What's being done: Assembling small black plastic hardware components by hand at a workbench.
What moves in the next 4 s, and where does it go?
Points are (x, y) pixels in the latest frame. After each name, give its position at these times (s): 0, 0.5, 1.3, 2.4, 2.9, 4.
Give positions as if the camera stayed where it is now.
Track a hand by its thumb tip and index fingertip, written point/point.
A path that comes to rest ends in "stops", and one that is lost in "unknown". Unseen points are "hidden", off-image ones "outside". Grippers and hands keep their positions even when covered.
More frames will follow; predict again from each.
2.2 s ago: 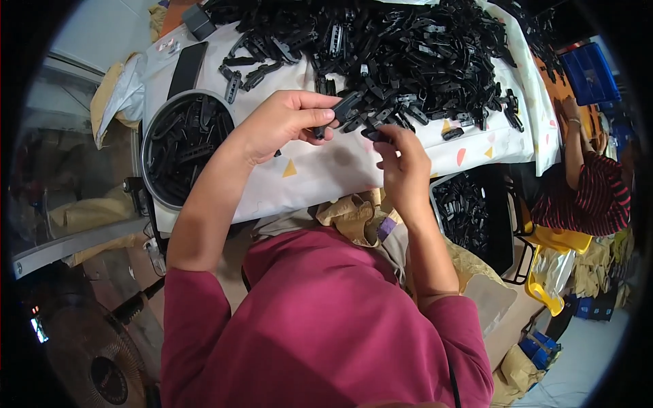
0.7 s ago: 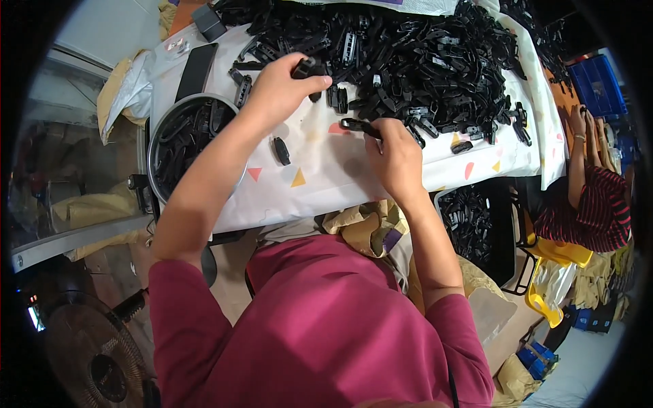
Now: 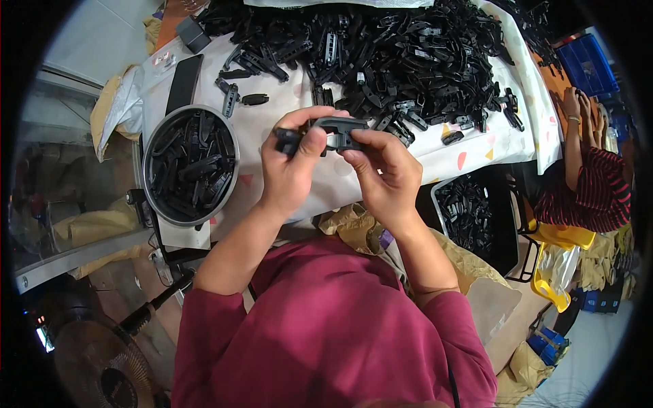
long black plastic clip lever: (338, 123) (346, 142) hidden hidden hidden hidden
black plastic clip base: (345, 142) (352, 154) hidden hidden hidden hidden
long black plastic clip lever: (237, 73) (237, 73) hidden (332, 139) hidden hidden
black plastic clip base: hidden hidden (341, 126) (345, 151) hidden hidden
left hand: (318, 130)/(329, 110) (348, 159)/(346, 127) (273, 77)/(274, 68) (327, 162)/(323, 129) (182, 146)/(158, 131) (325, 117)/(324, 120)
right hand: (351, 153)/(357, 135) (352, 159)/(359, 141) (351, 131)/(351, 122) (344, 154)/(361, 125) (347, 159)/(357, 120) (353, 160)/(352, 135)

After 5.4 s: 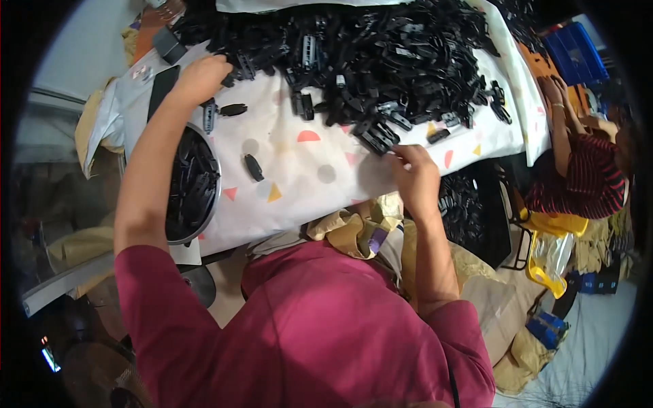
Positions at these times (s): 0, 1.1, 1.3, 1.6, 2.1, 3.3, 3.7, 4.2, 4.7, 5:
long black plastic clip lever: (227, 78) (332, 160) (335, 157) (316, 166) hidden hidden hidden hidden hidden hidden
black plastic clip base: (375, 144) (355, 162) (347, 166) (334, 165) hidden hidden hidden hidden hidden hidden
long black plastic clip lever: hidden (203, 76) (203, 76) (203, 76) (210, 67) (328, 173) hidden hidden hidden hidden
black plastic clip base: hidden hidden hidden hidden (386, 135) (346, 164) hidden hidden hidden hidden
perforated black plastic clip lever: (209, 116) (209, 116) (209, 116) (209, 116) (209, 116) (209, 116) (209, 116) (245, 122) (296, 133) (321, 143)
black plastic clip base: hidden hidden hidden hidden hidden hidden hidden hidden (369, 130) (364, 149)
left hand: (218, 84)/(222, 74) (347, 195)/(332, 149) (336, 188)/(328, 153) (318, 205)/(320, 166) (208, 81)/(202, 75) (325, 187)/(319, 159) (167, 184)/(153, 165) (218, 119)/(208, 105) (286, 133)/(285, 108) (312, 149)/(307, 126)
right hand: (393, 157)/(396, 147) (351, 174)/(364, 160) (346, 176)/(364, 137) (328, 181)/(342, 140) (391, 149)/(398, 139) (343, 175)/(350, 137) (331, 174)/(334, 138) (409, 133)/(408, 127) (379, 139)/(376, 124) (371, 169)/(360, 140)

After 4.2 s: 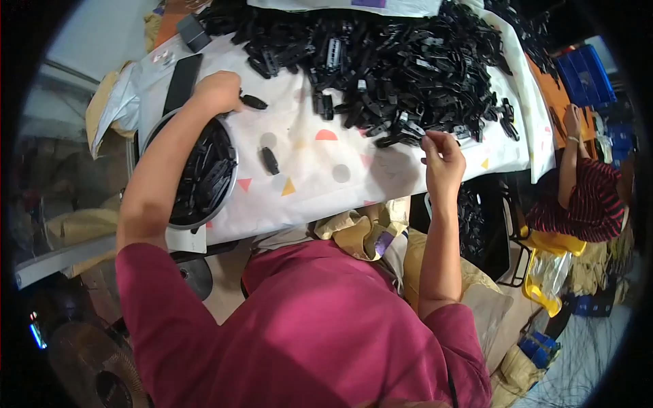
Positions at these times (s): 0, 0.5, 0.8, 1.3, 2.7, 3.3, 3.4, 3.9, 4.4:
perforated black plastic clip lever: (270, 114) (317, 127) (342, 139) (350, 166) hidden hidden hidden hidden hidden
black plastic clip base: hidden (384, 133) (381, 148) (352, 180) hidden hidden hidden hidden hidden
dark grey plastic clip lever: (226, 92) (226, 92) (226, 92) (226, 92) (242, 62) (363, 126) (365, 139) (317, 86) (278, 114)
left hand: (236, 110)/(227, 95) (308, 126)/(308, 103) (332, 144)/(329, 121) (337, 181)/(339, 148) (243, 80)/(235, 71) (368, 108)/(358, 119) (376, 114)/(367, 122) (303, 75)/(318, 90) (266, 99)/(277, 111)
right hand: (421, 139)/(420, 134) (393, 143)/(391, 127) (386, 169)/(379, 139) (368, 179)/(372, 167) (387, 138)/(383, 126) (363, 137)/(362, 133) (375, 134)/(374, 132) (385, 120)/(383, 112) (332, 121)/(342, 113)

